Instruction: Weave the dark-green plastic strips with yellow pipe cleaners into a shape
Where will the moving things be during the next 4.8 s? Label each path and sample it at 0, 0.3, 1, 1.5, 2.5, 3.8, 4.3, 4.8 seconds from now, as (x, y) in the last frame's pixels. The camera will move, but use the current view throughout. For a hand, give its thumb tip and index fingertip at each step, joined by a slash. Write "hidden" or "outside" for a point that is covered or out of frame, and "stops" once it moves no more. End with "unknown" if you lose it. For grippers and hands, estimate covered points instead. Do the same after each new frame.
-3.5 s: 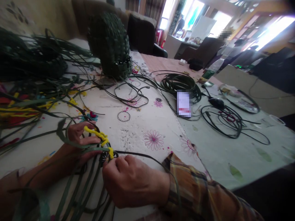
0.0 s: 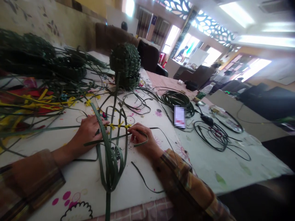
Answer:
single dark-green plastic strip: (163, 131) (163, 131) (163, 131) (168, 122) (154, 130) stops
left hand: (108, 130)/(109, 123) (108, 129)/(108, 126) (108, 128)/(105, 127) (107, 127)/(103, 126) (109, 130)/(105, 128) (106, 124)/(106, 125) (105, 125)/(107, 124) (105, 127)/(106, 127)
right hand: (131, 130)/(128, 133) (130, 131)/(127, 133) (125, 132)/(124, 133) (144, 114)/(141, 115) (120, 125)/(125, 127) (106, 134)/(110, 136) stops

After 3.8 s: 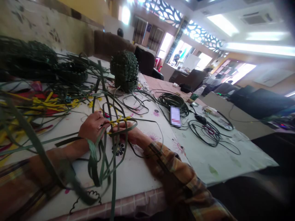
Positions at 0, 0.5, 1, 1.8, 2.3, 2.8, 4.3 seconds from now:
left hand: (110, 122)/(109, 124) (109, 123)/(110, 123) (109, 125)/(110, 125) (106, 128)/(114, 123) (107, 126)/(111, 125) (107, 126)/(109, 126) (106, 123)/(107, 123)
right hand: (111, 130)/(113, 133) (112, 131)/(114, 134) (111, 132)/(114, 132) (111, 132)/(113, 133) (126, 122)/(126, 123) (132, 121)/(131, 124) (119, 130)/(117, 130)

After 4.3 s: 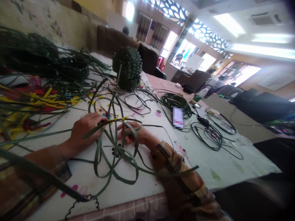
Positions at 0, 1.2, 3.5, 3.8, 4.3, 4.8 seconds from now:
green strip weave with yellow pipe cleaners: (115, 122) (113, 120) (118, 128) (114, 122) (86, 100) (113, 121)
right hand: (120, 130)/(118, 130) (114, 132)/(118, 135) unknown

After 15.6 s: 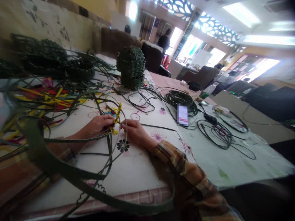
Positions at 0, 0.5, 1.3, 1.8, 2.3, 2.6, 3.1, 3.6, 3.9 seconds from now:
left hand: (117, 122)/(115, 121) (117, 121)/(114, 119) (117, 123)/(115, 121) (116, 124)/(114, 120) (118, 123)/(115, 122) (119, 123)/(115, 122) (120, 126)/(116, 126) (121, 127)/(118, 128) (120, 125)/(116, 123)

